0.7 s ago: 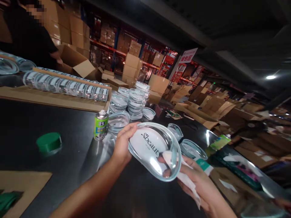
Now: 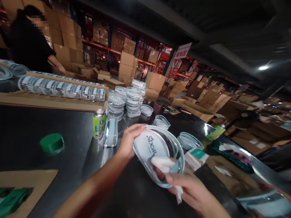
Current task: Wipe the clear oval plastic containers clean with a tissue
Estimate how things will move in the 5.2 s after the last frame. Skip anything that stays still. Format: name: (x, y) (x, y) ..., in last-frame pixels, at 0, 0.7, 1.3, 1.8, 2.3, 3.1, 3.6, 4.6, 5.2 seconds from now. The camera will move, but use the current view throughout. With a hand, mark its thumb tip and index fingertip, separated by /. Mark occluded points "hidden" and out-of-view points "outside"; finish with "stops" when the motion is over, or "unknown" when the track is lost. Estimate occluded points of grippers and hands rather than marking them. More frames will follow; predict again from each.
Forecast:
clear oval Sbeauty pouch with light blue trim: (159, 156) (160, 166) (140, 137) (143, 140) (151, 149) (151, 152) (154, 155) (155, 161) (146, 147)
white tissue: (167, 170) (161, 179) (185, 163) (192, 153) (194, 153) (190, 166) (190, 169) (180, 172) (198, 159)
left hand: (147, 127)/(148, 126) (151, 131)/(152, 130) (130, 116)/(130, 116) (130, 115)/(130, 114) (138, 120)/(139, 118) (139, 121)/(139, 119) (144, 125)/(143, 124) (147, 128)/(146, 127) (136, 120)/(135, 121)
right hand: (167, 180)/(157, 169) outside/(148, 172) (176, 164)/(186, 171) (179, 154)/(183, 148) (178, 153)/(183, 141) (184, 156)/(180, 161) (187, 165)/(175, 162) (186, 174)/(175, 174) (195, 162)/(190, 166)

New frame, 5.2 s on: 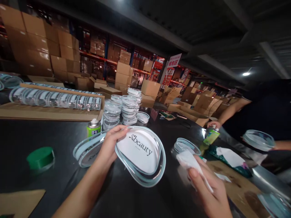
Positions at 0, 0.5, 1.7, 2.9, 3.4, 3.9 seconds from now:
clear oval Sbeauty pouch with light blue trim: (140, 156) (139, 156) (147, 168) (143, 132) (144, 131) (149, 133)
white tissue: (191, 166) (170, 186) (202, 160) (169, 158) (163, 154) (190, 141)
left hand: (130, 129)/(129, 129) (130, 129)/(130, 128) (141, 153)/(142, 126) (125, 128)/(128, 123) (125, 131)/(126, 125) (128, 130)/(127, 124)
right hand: (188, 168)/(184, 173) (174, 192)/(164, 187) (185, 161)/(188, 153) (149, 153)/(161, 150) (151, 147)/(154, 146) (176, 135)/(183, 137)

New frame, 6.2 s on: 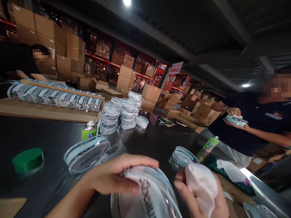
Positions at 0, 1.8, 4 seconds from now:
clear oval Sbeauty pouch with light blue trim: (145, 195) (165, 183) outside
left hand: (142, 183)/(155, 159) (154, 164)/(157, 148) outside/(186, 200)

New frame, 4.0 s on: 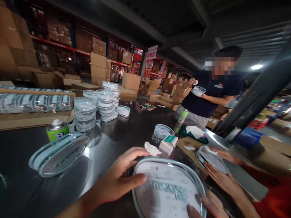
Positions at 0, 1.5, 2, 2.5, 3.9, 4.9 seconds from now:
clear oval Sbeauty pouch with light blue trim: (169, 191) (148, 176) (145, 176) (149, 167) hidden (124, 134)
left hand: (145, 175)/(151, 156) (135, 164)/(134, 157) (132, 149)/(134, 155) (134, 150)/(138, 142) unknown

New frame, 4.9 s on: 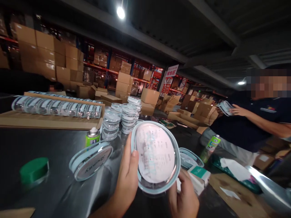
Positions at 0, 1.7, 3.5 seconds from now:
clear oval Sbeauty pouch with light blue trim: (156, 157) outside (128, 140)
left hand: (134, 149)/(131, 134) (158, 215)/(165, 173) (76, 146)/(104, 141)
right hand: (172, 176)/(171, 170) (167, 178)/(168, 185) (188, 214)/(189, 208)

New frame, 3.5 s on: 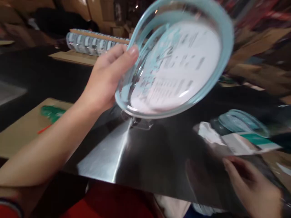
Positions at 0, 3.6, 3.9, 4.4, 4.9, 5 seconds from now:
clear oval Sbeauty pouch with light blue trim: (175, 61) (174, 50) (181, 60) (191, 78) (199, 83) (207, 83)
white tissue: (209, 134) (218, 104) (217, 105) (242, 107) (235, 106) (235, 108)
left hand: (107, 53)/(140, 60) (139, 40)/(145, 50) (150, 45)/(153, 57) (168, 57)/(167, 68) (175, 63)/(177, 69) (176, 60)/(181, 64)
right hand: (226, 163)/(227, 160) (211, 100)/(204, 99) (222, 89)/(207, 95) (241, 83)/(222, 89) (231, 97)/(219, 88) (229, 100)/(220, 89)

